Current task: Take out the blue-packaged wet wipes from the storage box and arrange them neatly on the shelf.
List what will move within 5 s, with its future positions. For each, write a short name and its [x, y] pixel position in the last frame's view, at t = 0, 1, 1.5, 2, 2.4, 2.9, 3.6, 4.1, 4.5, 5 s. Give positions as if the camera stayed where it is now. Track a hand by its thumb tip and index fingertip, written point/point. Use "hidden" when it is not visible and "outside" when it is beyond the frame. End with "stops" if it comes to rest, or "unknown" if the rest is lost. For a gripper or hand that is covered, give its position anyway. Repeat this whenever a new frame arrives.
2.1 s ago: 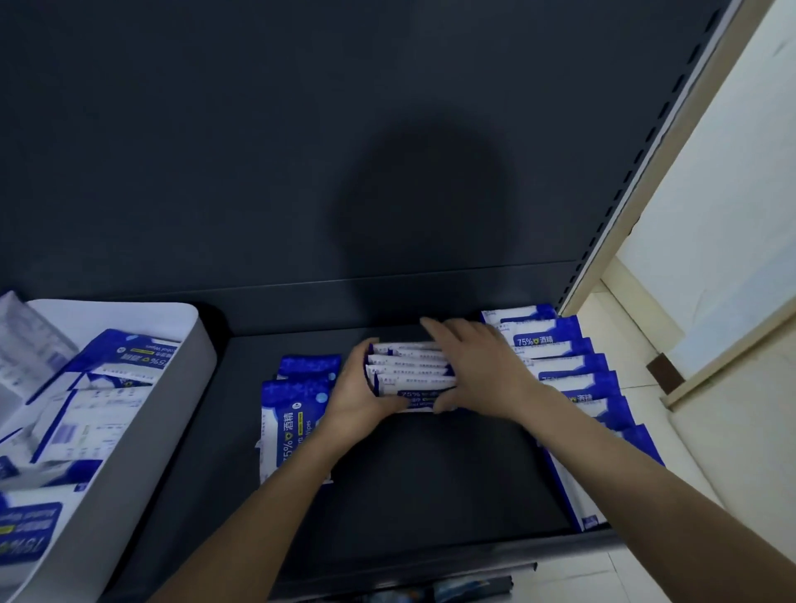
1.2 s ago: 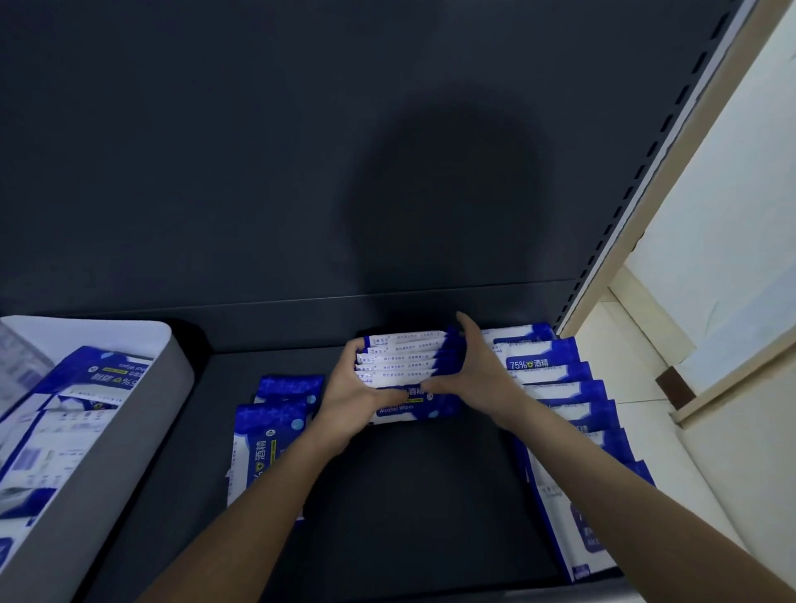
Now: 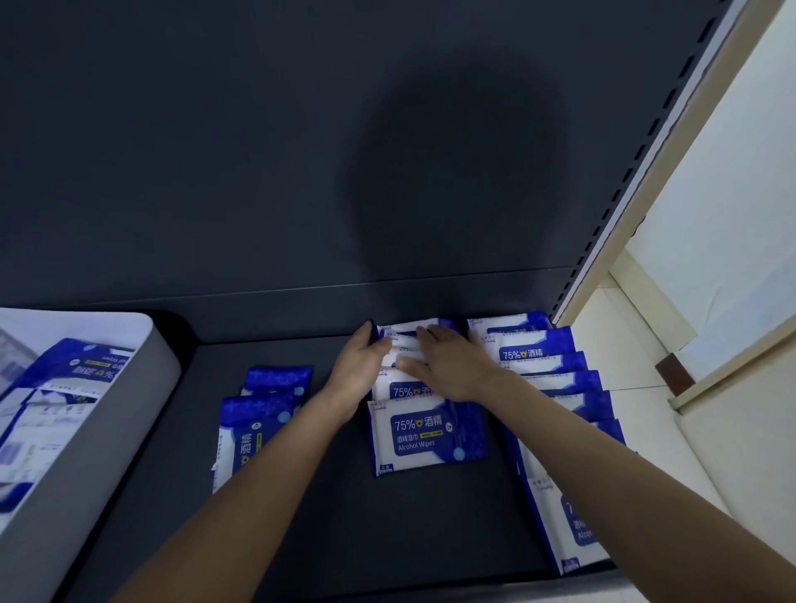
stack of blue wet wipe packs: [420, 395] [423, 406] [426, 404] [426, 378] stops
blue wet wipe pack: [251, 441] [251, 441] [251, 441] [251, 441] [252, 448] [203, 444] [326, 466] [441, 454] [439, 465] [443, 477]
blue wet wipe pack: [276, 383] [276, 383] [276, 383] [276, 383] [283, 396] [285, 423] [363, 455] [457, 492] [450, 508] [450, 521]
left hand: [392, 336]/[387, 319] [389, 368]/[404, 357] [386, 379]/[402, 375] [347, 416]/[343, 372] [244, 480]/[207, 443] [185, 460]/[169, 448] [297, 458]/[296, 440] [417, 474]/[398, 420] [437, 527]/[419, 443] [436, 528]/[402, 444]
right hand: [399, 359]/[419, 326] [396, 446]/[419, 373] [400, 442]/[420, 374] [389, 438]/[386, 392] [290, 416]/[288, 382] [285, 414]/[295, 405] [372, 453]/[373, 447] [476, 505]/[501, 495] [454, 534]/[484, 450] [461, 533]/[462, 463]

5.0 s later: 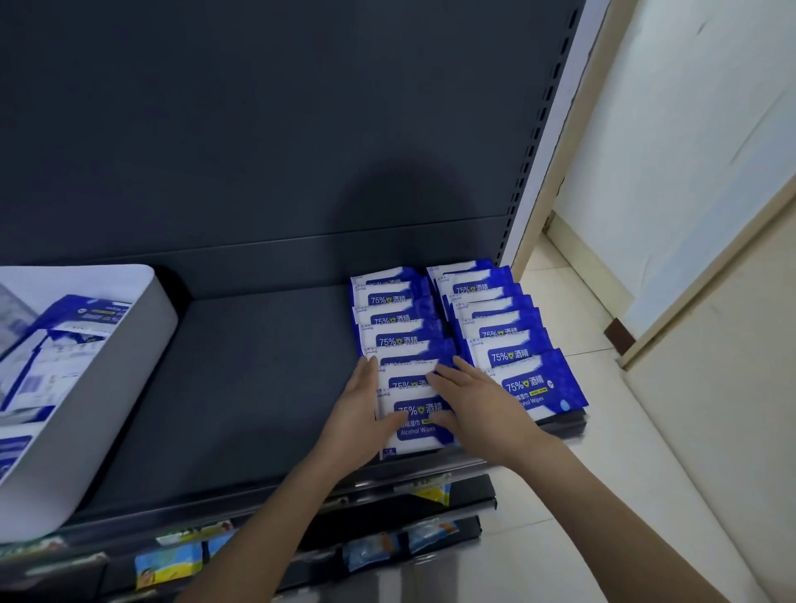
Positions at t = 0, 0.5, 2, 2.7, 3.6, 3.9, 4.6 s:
blue wet wipe pack: [419, 419] [431, 401] stops
bunch of blue wet wipe packs: [12, 454] [12, 454] [12, 454] [30, 455] outside outside outside
small bunch of blue and white wipe packs: [52, 373] [52, 373] [52, 373] [52, 373] outside outside outside
left hand: [406, 408]/[376, 352] [481, 380]/[468, 328] [251, 374]/[252, 345] outside outside outside outside
right hand: [426, 408]/[424, 362] [509, 386]/[533, 349] [320, 375]/[318, 360] [81, 354]/[80, 327] [21, 350]/[25, 318] outside/[1, 323] outside

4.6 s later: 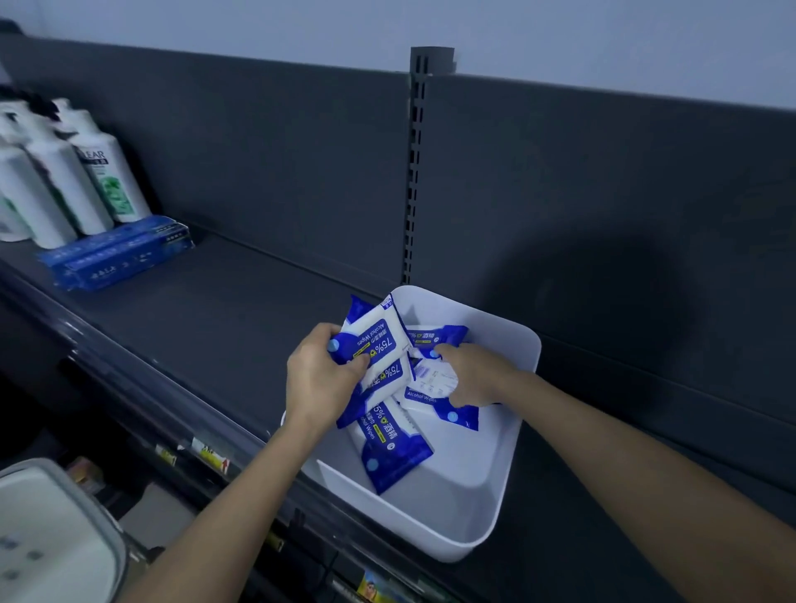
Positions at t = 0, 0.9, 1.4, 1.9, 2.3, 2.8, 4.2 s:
bunch of blue wet wipe packs: [373, 354] [512, 345] [686, 414] [720, 468] [754, 522] [739, 518] [638, 485]
small bunch of blue and white wipe packs: [435, 378] [645, 400] outside outside outside outside [744, 542]
left hand: [364, 352]/[351, 340] [485, 320]/[469, 319] [629, 381]/[597, 368] [667, 448]/[638, 432] [684, 495]/[669, 469] [654, 455]/[652, 459] [587, 467]/[560, 434]
right hand: [452, 399]/[438, 344] [649, 372]/[637, 343] [774, 495]/[756, 460] [715, 483]/[699, 492] [717, 517]/[737, 493] [721, 508]/[733, 472] [705, 592]/[699, 579]

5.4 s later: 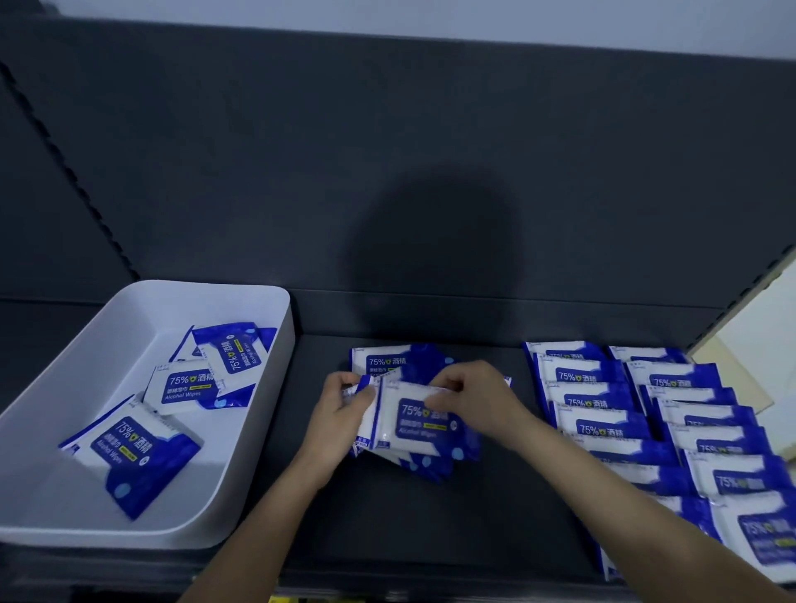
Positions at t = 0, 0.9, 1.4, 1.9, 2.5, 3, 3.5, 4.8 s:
bunch of blue wet wipe packs: [413, 420] [402, 370] [410, 368] [417, 387] [446, 386] [457, 390] [462, 385] [493, 390]
small bunch of blue and white wipe packs: [404, 366] [500, 346] [428, 366] [422, 404] [448, 403] [459, 412] [465, 409] [503, 415]
left hand: [376, 389]/[363, 380] [390, 367]/[355, 330] [371, 331]/[346, 320] [407, 404]/[366, 323] [438, 423]/[403, 344] [441, 421]/[416, 343] [453, 417]/[430, 349] [484, 367]/[472, 343]
right hand: [424, 400]/[426, 398] [499, 342]/[502, 338] [434, 377]/[440, 372] [424, 421]/[444, 342] [454, 417]/[480, 347] [508, 361]/[492, 351] [467, 401]/[492, 334] [489, 364]/[512, 325]

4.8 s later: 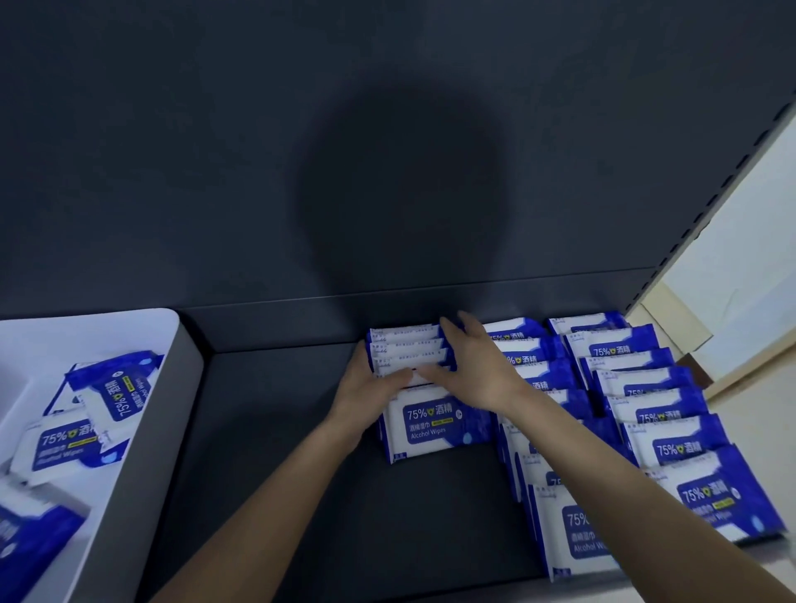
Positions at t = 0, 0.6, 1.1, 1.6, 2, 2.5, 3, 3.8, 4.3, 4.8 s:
bunch of blue wet wipe packs: [425, 392] [420, 412] [415, 424] [411, 445] [419, 444] [428, 442] [311, 398] stops
small bunch of blue and white wipe packs: [435, 420] [429, 450] [426, 473] [423, 500] [431, 496] [442, 494] [457, 502] stops
blue wet wipe pack: [27, 541] [27, 541] [27, 541] [27, 541] [27, 541] [27, 541] [27, 541] [26, 535] outside outside
handful of blue wet wipe packs: [93, 413] [93, 413] [93, 413] [93, 413] [93, 413] [93, 413] [93, 413] [94, 417] [133, 403] [134, 396]
left hand: [413, 368]/[401, 341] [374, 333]/[408, 342] [392, 413]/[400, 365] [395, 432]/[408, 418] [391, 403]/[399, 387] [397, 408]/[396, 381] [372, 403]/[369, 375] outside outside outside
right hand: [418, 364]/[443, 314] [386, 378]/[409, 328] [408, 428]/[421, 372] [409, 468]/[433, 399] [405, 493]/[435, 405] [426, 487]/[443, 428] [395, 428]/[404, 387] [76, 418]/[96, 413] [80, 404]/[104, 401] [81, 392]/[106, 373]

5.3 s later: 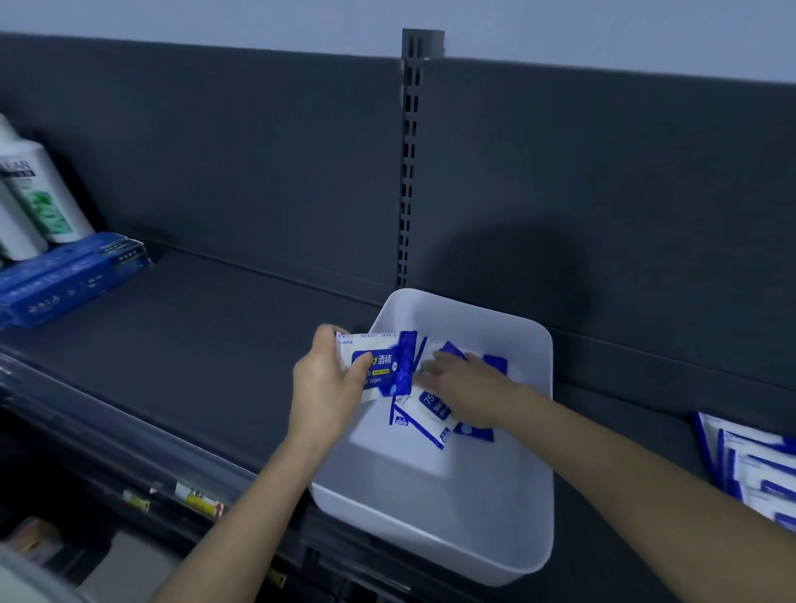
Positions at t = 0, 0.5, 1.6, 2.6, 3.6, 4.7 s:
blue wet wipe pack: [377, 363] [376, 363] [373, 368] outside outside outside
handful of blue wet wipe packs: [445, 398] [465, 415] [460, 409] outside outside outside
left hand: [362, 352]/[349, 345] [358, 353]/[352, 344] [359, 353]/[351, 344] outside/[790, 579] outside outside
right hand: [454, 409]/[413, 372] [440, 434]/[453, 397] [433, 414]/[453, 385] outside outside outside

